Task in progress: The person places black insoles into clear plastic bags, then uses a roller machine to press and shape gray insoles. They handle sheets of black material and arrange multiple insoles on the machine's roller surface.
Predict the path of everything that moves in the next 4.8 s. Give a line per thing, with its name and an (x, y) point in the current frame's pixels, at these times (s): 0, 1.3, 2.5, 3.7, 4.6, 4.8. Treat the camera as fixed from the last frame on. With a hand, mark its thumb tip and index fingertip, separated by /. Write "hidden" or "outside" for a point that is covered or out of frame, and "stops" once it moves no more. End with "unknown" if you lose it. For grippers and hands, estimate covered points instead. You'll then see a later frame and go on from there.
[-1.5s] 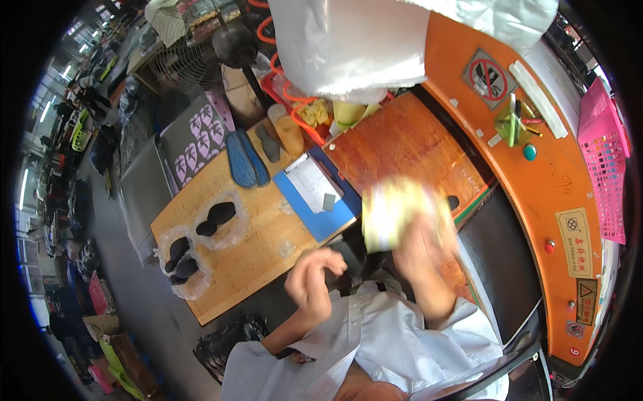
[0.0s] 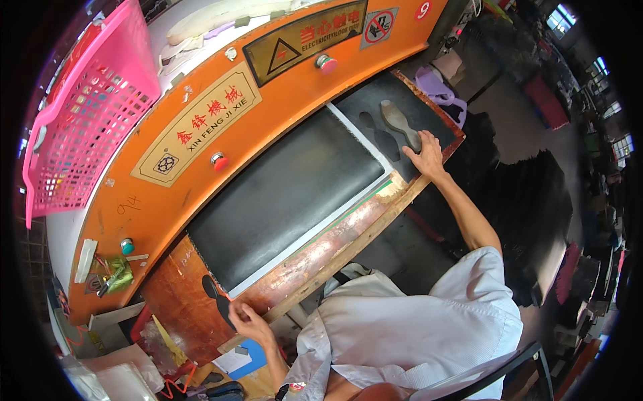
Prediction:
gray metal insole-shaped cutting die: (401, 124) (324, 175) (300, 174) (211, 244) hidden hidden
reddish wooden sliding press table: (296, 231) (296, 231) (296, 231) (296, 231) (264, 209) (262, 213)
black cut insole: (220, 301) (222, 298) (192, 301) (174, 315) stops
left hand: (242, 305)/(232, 301) (218, 283)/(214, 281) (231, 284)/(233, 296) (240, 293)/(243, 296) (216, 251)/(220, 260) (216, 252)/(220, 261)
right hand: (406, 149)/(420, 133) (341, 192)/(337, 174) (292, 200)/(300, 173) (226, 265)/(218, 246) (333, 89)/(339, 102) (292, 175)/(295, 176)

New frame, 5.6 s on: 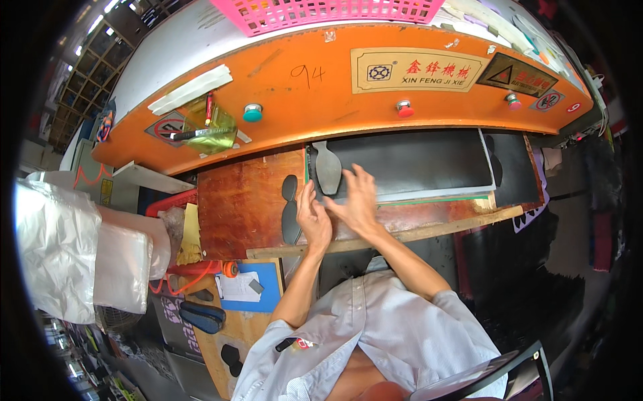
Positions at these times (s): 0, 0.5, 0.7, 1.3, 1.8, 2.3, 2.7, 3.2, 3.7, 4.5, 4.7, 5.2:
gray metal insole-shaped cutting die: (328, 167) (367, 194) (357, 200) (354, 152) (354, 152) (354, 152) (354, 152) (398, 175) (381, 169) hidden hidden hidden
reddish wooden sliding press table: (372, 192) (372, 192) (372, 192) (396, 178) (406, 154) (400, 161) (396, 186) (396, 186) (396, 186) (396, 155) (402, 155) (396, 173)
left hand: (314, 202)/(310, 184) (333, 246)/(318, 232) (331, 250)/(318, 235) (325, 211)/(322, 208) (312, 163)/(308, 168) (317, 161)/(315, 161) (334, 194)/(333, 182) (360, 229)/(351, 212) (349, 254)/(348, 247) (325, 165)/(323, 165) (323, 164)/(321, 164) (337, 178)/(334, 178)
right hand: (330, 200)/(347, 172) (366, 225)/(377, 200) (354, 233)/(366, 207) (459, 125)/(456, 131) (442, 144)/(440, 149) (391, 167)/(393, 159) (375, 185)/(391, 167) (396, 210)/(407, 187) (371, 201)/(387, 177) (463, 142)/(461, 146) (419, 165)/(423, 159) (421, 177)/(420, 172)

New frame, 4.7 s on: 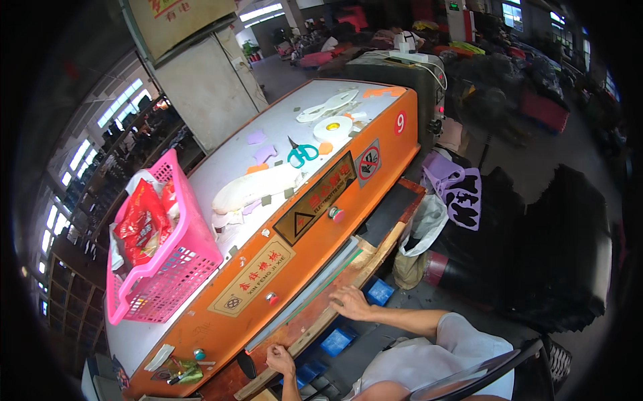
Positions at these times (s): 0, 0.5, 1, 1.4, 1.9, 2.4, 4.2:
gray metal insole-shaped cutting die: hidden hidden (297, 335) (322, 331) (303, 315) hidden (333, 320)
reddish wooden sliding press table: (306, 314) (315, 326) (321, 343) (321, 343) (321, 329) (316, 316) (337, 339)
left hand: (276, 346)/(276, 346) (291, 349)/(290, 350) (307, 353)/(294, 344) (335, 368)/(319, 361) (326, 370)/(325, 367) (290, 343)/(289, 345) (346, 371)/(336, 366)
right hand: (331, 303)/(331, 296) (343, 307)/(341, 303) (312, 349)/(311, 327) (348, 350)/(344, 329) (312, 326)/(316, 307) (346, 252)/(348, 252) (354, 339)/(350, 320)

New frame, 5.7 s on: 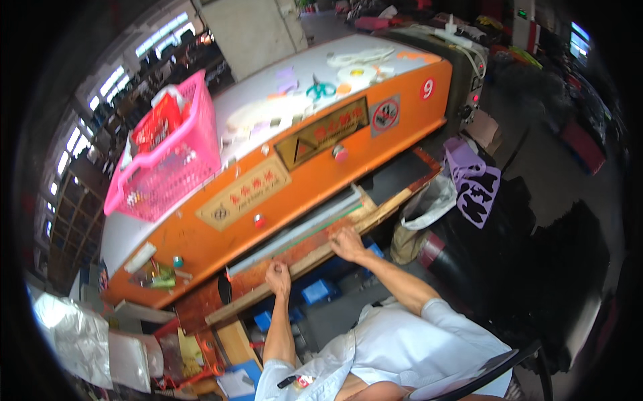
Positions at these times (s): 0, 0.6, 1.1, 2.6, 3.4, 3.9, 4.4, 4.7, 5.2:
gray metal insole-shaped cutting die: hidden (312, 246) (338, 250) hidden (357, 239) (354, 232) (340, 210) stops
reddish wooden sliding press table: (301, 251) (311, 268) (311, 268) (303, 247) (319, 271) (319, 271) (318, 262) (311, 242) (303, 244)
left hand: (283, 265)/(282, 267) (312, 270)/(305, 257) (324, 298)/(315, 287) (294, 257)/(294, 258) (347, 277)/(334, 261) (329, 306)/(327, 298) (312, 276)/(312, 274) (298, 256)/(298, 255) (300, 252)/(299, 253)
right hand: (332, 245)/(332, 240) (315, 265)/(321, 245) (344, 273)/(347, 251) (342, 238)/(342, 232) (365, 256)/(369, 243) (359, 253)/(364, 232) (346, 171)/(350, 174) (353, 199)/(354, 198) (342, 233)/(342, 227)

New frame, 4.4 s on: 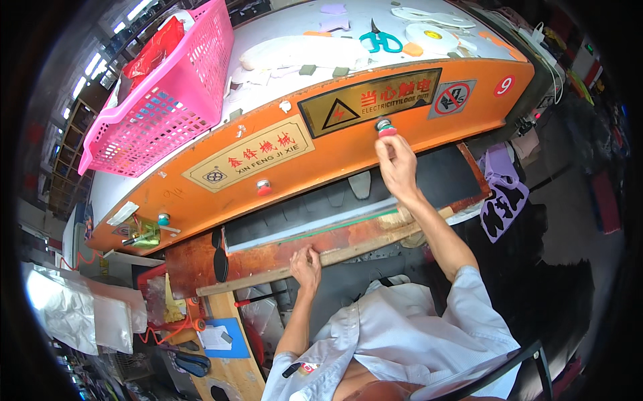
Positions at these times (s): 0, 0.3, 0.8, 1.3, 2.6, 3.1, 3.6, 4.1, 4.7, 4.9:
gray metal insole-shaped cutting die: (360, 183) (360, 183) (360, 183) (360, 183) (394, 234) (399, 229) (290, 260) (223, 262) (213, 243) (213, 243)
stack of black material sheets: (311, 213) (311, 213) (311, 213) (311, 213) (325, 244) (315, 259) (306, 271) (297, 269) (299, 256) (300, 249)
reddish wooden sliding press table: (320, 239) (318, 212) (308, 213) (323, 258) (323, 258) (323, 258) (323, 258) (323, 258) (323, 258) (289, 258)
left hand: (310, 250)/(310, 247) (299, 223)/(299, 222) (303, 219)/(301, 220) (315, 267)/(314, 258) (311, 297)/(317, 299) (327, 305)/(336, 312) (260, 344)/(258, 341) (271, 339)/(273, 341) (267, 325)/(266, 324) (258, 304)/(259, 307)
right hand: (381, 147)/(384, 151) (378, 179)/(380, 178) (355, 210)/(356, 203) (380, 250)/(384, 241) (395, 248)/(399, 231) (405, 234)/(404, 224) (307, 272)/(314, 252) (249, 273)/(256, 254) (272, 252)/(280, 240) (343, 199)/(344, 199)

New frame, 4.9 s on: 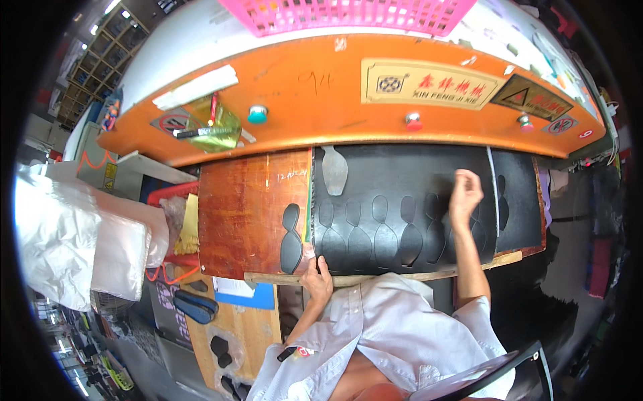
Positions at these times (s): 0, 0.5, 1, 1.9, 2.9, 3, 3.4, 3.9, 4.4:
gray metal insole-shaped cutting die: (334, 169) hidden hidden (334, 188) (360, 157) stops
stack of black material sheets: (405, 208) (409, 177) (406, 175) (404, 219) (402, 200) (404, 189) (406, 173) (407, 170) (404, 198)
reddish wooden sliding press table: (377, 213) (390, 185) (383, 181) (373, 227) (378, 208) (381, 199) (389, 183) (389, 180) (384, 208)
left hand: (321, 257)/(320, 259) (315, 202)/(315, 209) (314, 196)/(314, 205) (325, 219)/(316, 202) (312, 239)/(311, 234) (313, 226)/(312, 225) (308, 191)/(310, 199) (311, 186)/(311, 189) (323, 221)/(320, 206)
right hand: (459, 171)/(457, 171) (507, 145)/(506, 147) (494, 187)/(488, 198) (331, 212)/(345, 191) (494, 156)/(491, 157) (519, 142)/(515, 142) (512, 165)/(510, 168) (491, 184)/(490, 189) (458, 204)/(471, 196)

